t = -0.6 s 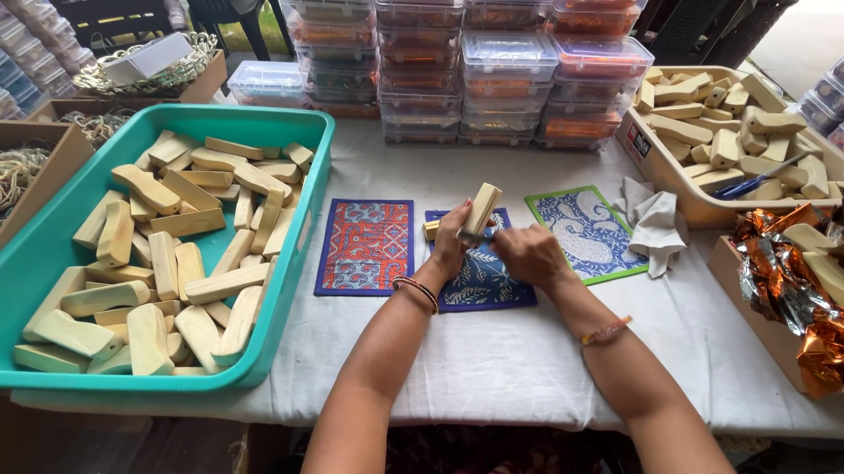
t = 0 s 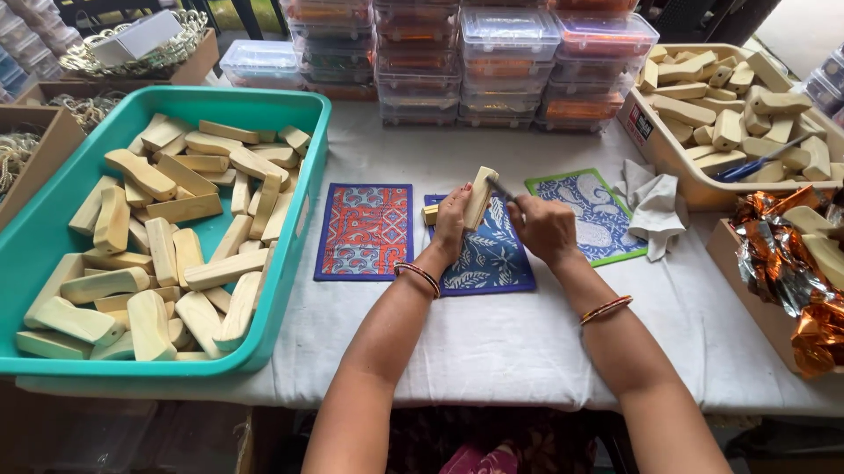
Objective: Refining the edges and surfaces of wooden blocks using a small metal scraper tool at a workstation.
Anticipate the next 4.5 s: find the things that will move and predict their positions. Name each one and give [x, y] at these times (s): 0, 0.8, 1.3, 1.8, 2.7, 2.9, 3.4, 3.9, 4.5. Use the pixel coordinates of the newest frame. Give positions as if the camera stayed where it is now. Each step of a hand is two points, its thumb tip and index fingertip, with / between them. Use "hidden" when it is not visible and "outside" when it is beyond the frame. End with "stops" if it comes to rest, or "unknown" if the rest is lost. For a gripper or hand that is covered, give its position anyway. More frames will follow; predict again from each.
grooved pale wooden block: [479, 198] [483, 206] [483, 212] [486, 213] [477, 214] [480, 212] [482, 217] [504, 261] [504, 261]
smooth yellowish wooden block: [431, 215] [431, 215] [431, 215] [431, 215] [431, 215] [431, 215] [431, 215] [467, 208] [473, 218]
small metal scraper: [502, 192] [499, 221] [494, 217] [494, 224] [499, 210] [480, 235] [476, 243] [508, 209] [496, 210]
left hand: [467, 185]/[482, 189] [470, 195]/[486, 194] [472, 199]/[487, 202] [476, 200]/[487, 192] [468, 199]/[481, 206] [470, 200]/[481, 202] [471, 202]/[487, 210] [470, 220]/[468, 201] [466, 206]/[478, 191]
right hand: [507, 209]/[512, 214] [507, 222]/[520, 228] [502, 222]/[515, 227] [501, 226]/[515, 229] [500, 224]/[513, 229] [495, 232]/[508, 239] [496, 236]/[502, 239] [515, 218]/[522, 219] [492, 225]/[507, 230]

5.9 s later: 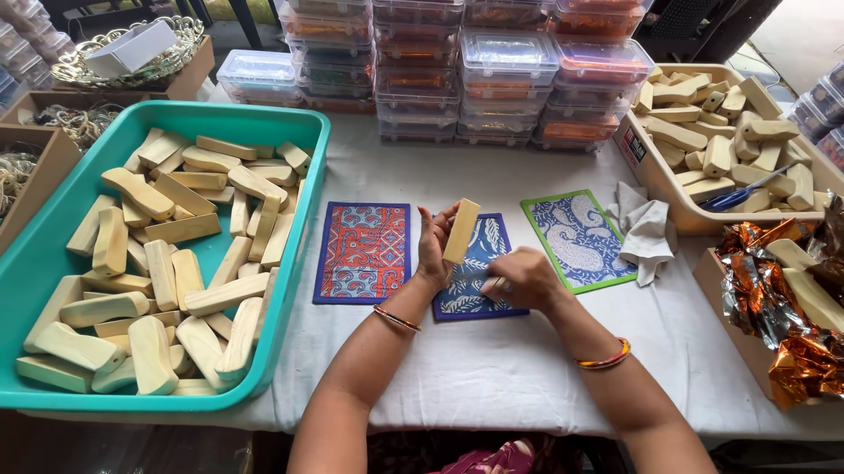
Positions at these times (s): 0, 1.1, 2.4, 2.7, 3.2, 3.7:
small metal scraper: hidden [485, 245] [487, 223] [485, 220] [480, 226] [480, 235]
left hand: [419, 207]/[465, 201] [464, 221]/[476, 212] [455, 217]/[468, 208] [458, 217]/[471, 209] [464, 208]/[475, 200] [465, 208]/[476, 200]
right hand: [482, 269]/[501, 268] [483, 248]/[500, 252] [487, 247]/[503, 251] [488, 238]/[500, 246] [486, 233]/[503, 235] [487, 235]/[503, 236]

